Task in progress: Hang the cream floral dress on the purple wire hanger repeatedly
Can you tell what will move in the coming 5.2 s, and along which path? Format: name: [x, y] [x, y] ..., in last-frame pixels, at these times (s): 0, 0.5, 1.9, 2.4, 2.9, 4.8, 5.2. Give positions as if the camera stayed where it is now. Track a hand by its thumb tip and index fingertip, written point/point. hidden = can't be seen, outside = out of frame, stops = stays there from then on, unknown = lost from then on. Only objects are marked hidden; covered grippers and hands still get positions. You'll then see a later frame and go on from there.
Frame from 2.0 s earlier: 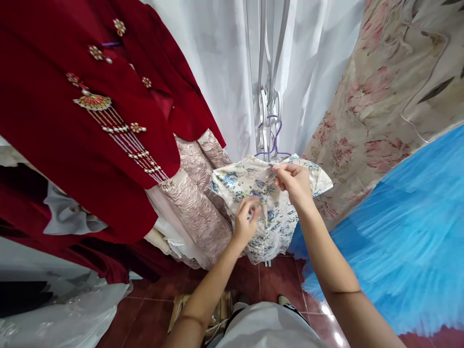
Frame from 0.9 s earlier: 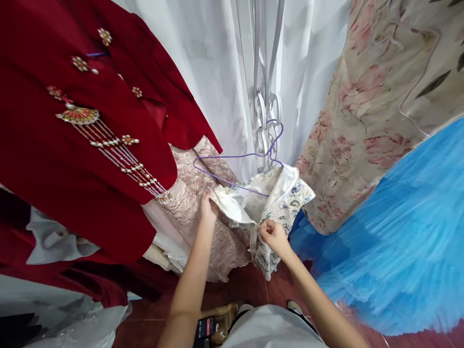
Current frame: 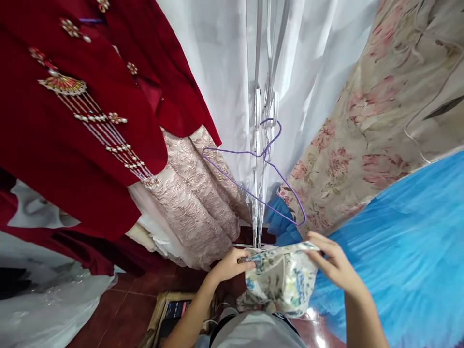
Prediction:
cream floral dress: [280, 278] [267, 240] [284, 242] [243, 232] [261, 213] [261, 202] [256, 202]
purple wire hanger: [257, 177] [257, 177] [291, 189] [274, 179] [257, 168] stops
left hand: [257, 265]/[255, 267] [230, 241]/[234, 238] [251, 172]/[252, 177] unknown
right hand: [305, 248]/[303, 257] [286, 177]/[285, 182] [353, 261]/[334, 257] [256, 306]/[245, 289] [259, 240]/[262, 239] [263, 216]/[262, 223] [255, 226]/[258, 226]

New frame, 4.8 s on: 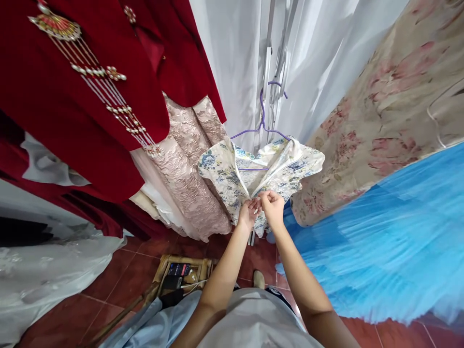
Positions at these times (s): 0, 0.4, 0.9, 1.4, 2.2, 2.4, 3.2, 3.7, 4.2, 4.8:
cream floral dress: [260, 182] [255, 182] [257, 180] [259, 182] [263, 186] [262, 187] [249, 179] [252, 174] [259, 190] [284, 240]
left hand: [252, 200]/[253, 202] [250, 204]/[248, 205] [254, 203]/[250, 205] [258, 209]/[254, 211] [259, 213]/[256, 216] [261, 210]/[257, 214] [236, 179]/[240, 176] [216, 118]/[219, 122] [201, 183]/[204, 189] [277, 232]/[279, 226]
right hand: [260, 194]/[259, 201] [251, 204]/[254, 204] [255, 203]/[255, 207] [256, 210]/[257, 212] [261, 215]/[260, 220] [261, 208]/[261, 213] [255, 152]/[252, 157] [253, 172]/[255, 180] [255, 205]/[257, 210] [286, 213]/[286, 215]

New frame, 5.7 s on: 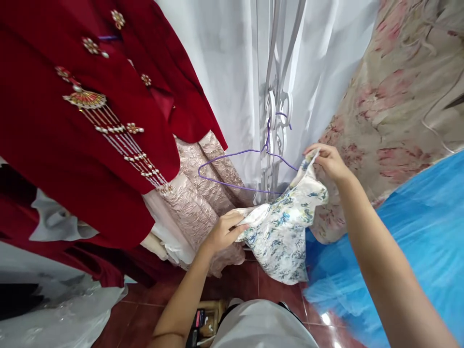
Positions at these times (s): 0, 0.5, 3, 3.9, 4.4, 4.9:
cream floral dress: [281, 227] [264, 217] [265, 212] [274, 200] [271, 198] [270, 204]
left hand: [248, 225]/[239, 234] [212, 204]/[213, 201] [226, 220]/[227, 219] [272, 211]/[276, 213] unknown
right hand: [305, 157]/[305, 155] [285, 166]/[301, 179] [290, 259]/[282, 262] [272, 205]/[273, 209] [277, 195]/[279, 205] [282, 162]/[282, 172]

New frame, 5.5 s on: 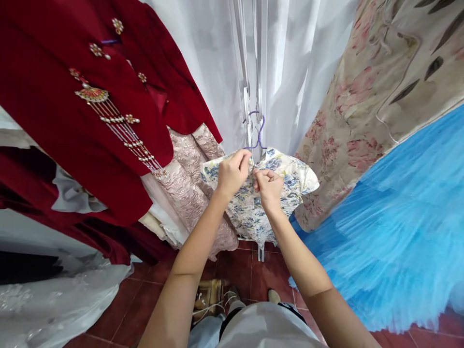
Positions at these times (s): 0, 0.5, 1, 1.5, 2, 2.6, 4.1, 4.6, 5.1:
cream floral dress: [260, 198] [248, 194] [245, 234] [269, 245] [272, 219] [249, 196] [286, 229] [255, 218] [257, 202]
purple wire hanger: [259, 147] [259, 147] [259, 147] [259, 147] [259, 147] [259, 147] hidden hidden [242, 151]
left hand: [248, 156]/[252, 160] [177, 164]/[184, 171] [252, 210]/[255, 214] [253, 242]/[248, 248] [254, 226]/[255, 229] [200, 183]/[204, 183] unknown
right hand: [255, 170]/[257, 179] [246, 207]/[248, 214] [243, 217]/[244, 224] [296, 235]/[296, 241] [286, 165]/[292, 169] [267, 156]/[272, 160] [331, 269]/[304, 252] [286, 258]/[278, 262] [260, 212]/[260, 214]

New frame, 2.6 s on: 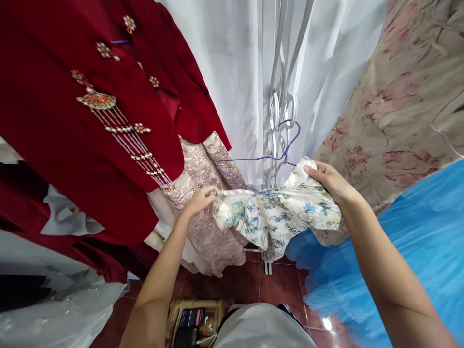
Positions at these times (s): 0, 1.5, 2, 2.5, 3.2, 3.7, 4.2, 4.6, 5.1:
cream floral dress: [274, 213] [342, 264] [282, 239] [278, 217] [270, 201] [272, 203] [281, 217] [280, 214] [273, 209]
purple wire hanger: [268, 171] hidden hidden [282, 166] stops
right hand: [302, 169]/[302, 173] [430, 332]/[372, 297] [328, 290]/[315, 294] [283, 229]/[280, 230] [267, 212]/[270, 218] [278, 211]/[282, 220] [279, 173]/[281, 180] [279, 178]/[281, 185] [272, 184]/[275, 192]

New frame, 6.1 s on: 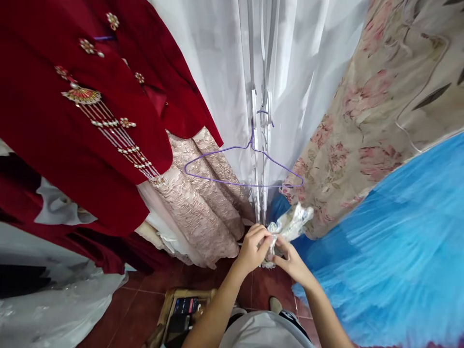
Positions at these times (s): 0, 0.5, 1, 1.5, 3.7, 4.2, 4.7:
cream floral dress: [286, 228] [303, 288] [299, 283] [255, 241] [270, 203] [243, 237] [240, 200]
purple wire hanger: [246, 166] [246, 166] [246, 166] [246, 166] [242, 153] [270, 216] hidden
left hand: [271, 238]/[271, 246] [286, 275]/[284, 282] [262, 282]/[248, 282] [219, 198]/[216, 198] [202, 182]/[204, 177] [228, 249]/[231, 228] unknown
right hand: [268, 255]/[267, 242] [321, 266]/[316, 262] [320, 253]/[313, 242] [292, 235]/[294, 237] [337, 166]/[330, 145] [203, 290]/[189, 259] [230, 272]/[219, 250]

